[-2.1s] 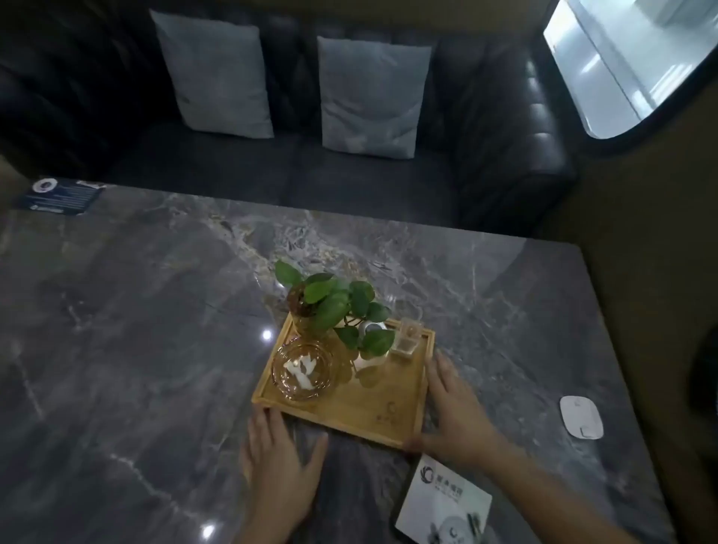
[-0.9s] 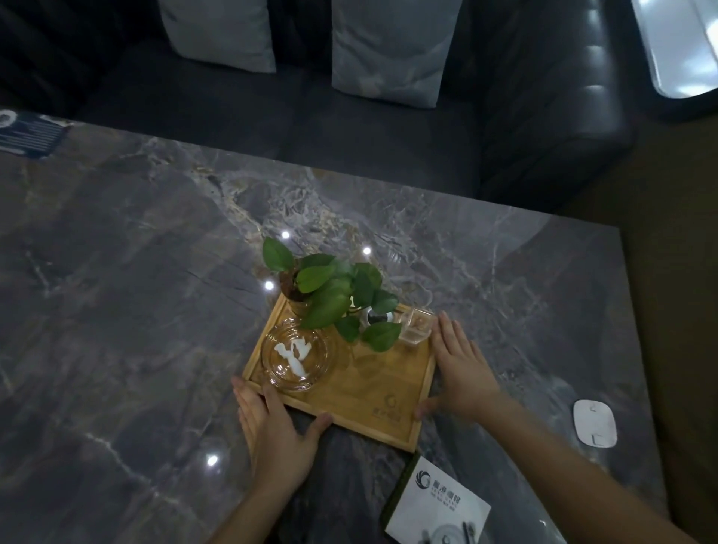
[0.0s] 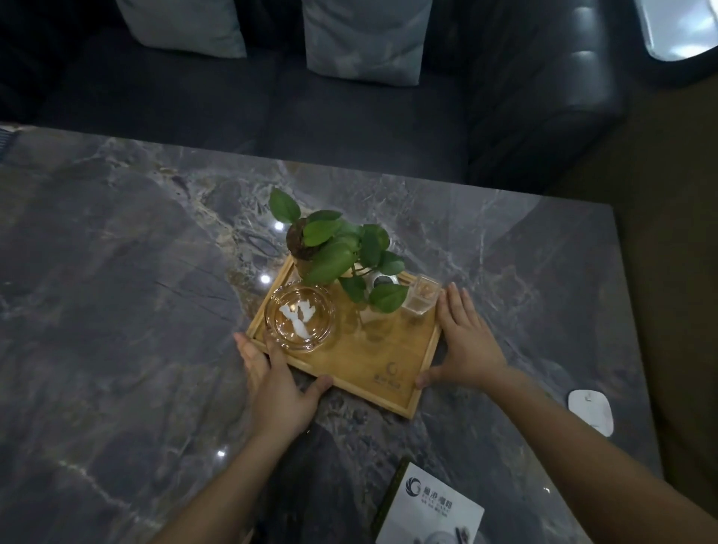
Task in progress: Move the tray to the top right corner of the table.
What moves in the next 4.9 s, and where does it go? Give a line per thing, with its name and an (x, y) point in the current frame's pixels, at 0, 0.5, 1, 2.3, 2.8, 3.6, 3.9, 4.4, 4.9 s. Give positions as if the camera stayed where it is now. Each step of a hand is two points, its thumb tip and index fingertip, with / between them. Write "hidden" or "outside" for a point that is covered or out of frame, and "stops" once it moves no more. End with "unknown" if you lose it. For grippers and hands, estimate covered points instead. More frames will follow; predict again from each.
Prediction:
wooden tray with plant and ashtray: (350, 333) (358, 319) (372, 301) (375, 298) (370, 307) (366, 315) stops
left hand: (335, 374)/(267, 324) (336, 358)/(274, 303) (331, 325)/(306, 252) (399, 386)/(394, 334) (367, 399)/(379, 347) (351, 406)/(363, 358) (368, 400)/(360, 356) (360, 399)/(337, 349) (362, 398)/(343, 347)
right hand: (409, 383)/(446, 288) (410, 377)/(456, 289) (425, 362)/(464, 317) (432, 366)/(441, 353) (420, 383)/(426, 372) (409, 397)/(410, 387) (405, 410)/(400, 394) (383, 400)/(386, 399) (391, 406)/(387, 398)

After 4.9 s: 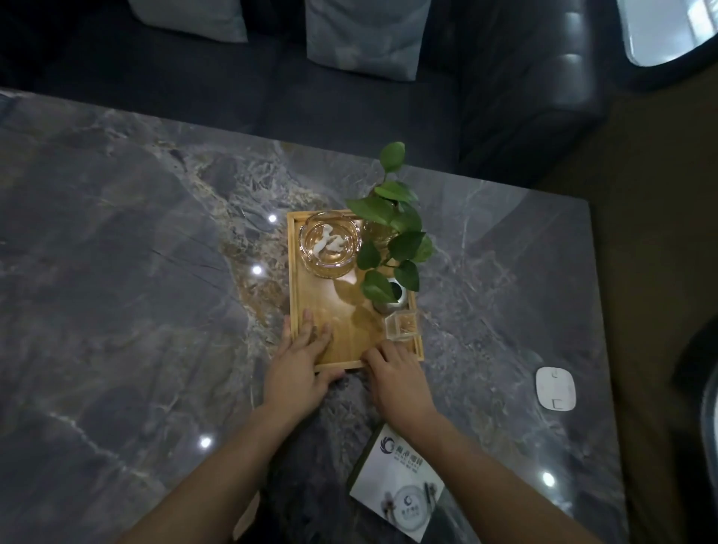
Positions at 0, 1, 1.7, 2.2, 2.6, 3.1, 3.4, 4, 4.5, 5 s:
wooden tray with plant and ashtray: (353, 288) (412, 280) (477, 277) (525, 280) (551, 286) (572, 293) (576, 294) (577, 297) (572, 302) (572, 302)
left hand: (344, 364)/(329, 318) (402, 355)/(386, 310) (464, 351)/(446, 305) (509, 350)/(493, 305) (536, 353)/(517, 309) (559, 361)/(538, 315) (564, 363)/(541, 319) (564, 366)/(540, 317) (545, 407)/(524, 348) (467, 486)/(420, 405)
right hand: (372, 374)/(368, 367) (429, 362)/(429, 359) (485, 358)/(486, 355) (526, 357)/(526, 356) (552, 365)/(547, 361) (571, 372)/(564, 363) (575, 377)/(569, 364) (573, 382)/(567, 363) (567, 417)/(583, 370) (509, 491)/(525, 425)

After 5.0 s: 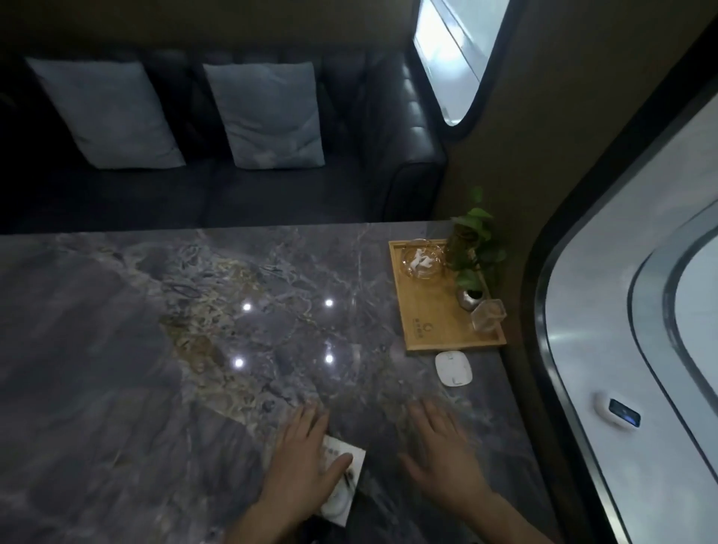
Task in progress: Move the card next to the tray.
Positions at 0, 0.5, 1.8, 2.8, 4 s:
white printed card box: (333, 478) (330, 469) (391, 441) (476, 429) (491, 419)
left hand: (355, 447)/(327, 402) (300, 485)/(302, 470) (359, 446)/(360, 424) (462, 412)/(467, 393) (473, 403)/(478, 386)
right hand: (399, 449)/(409, 394) (352, 499)/(351, 467) (416, 473)/(421, 455) (497, 463)/(495, 455) (503, 459)/(502, 453)

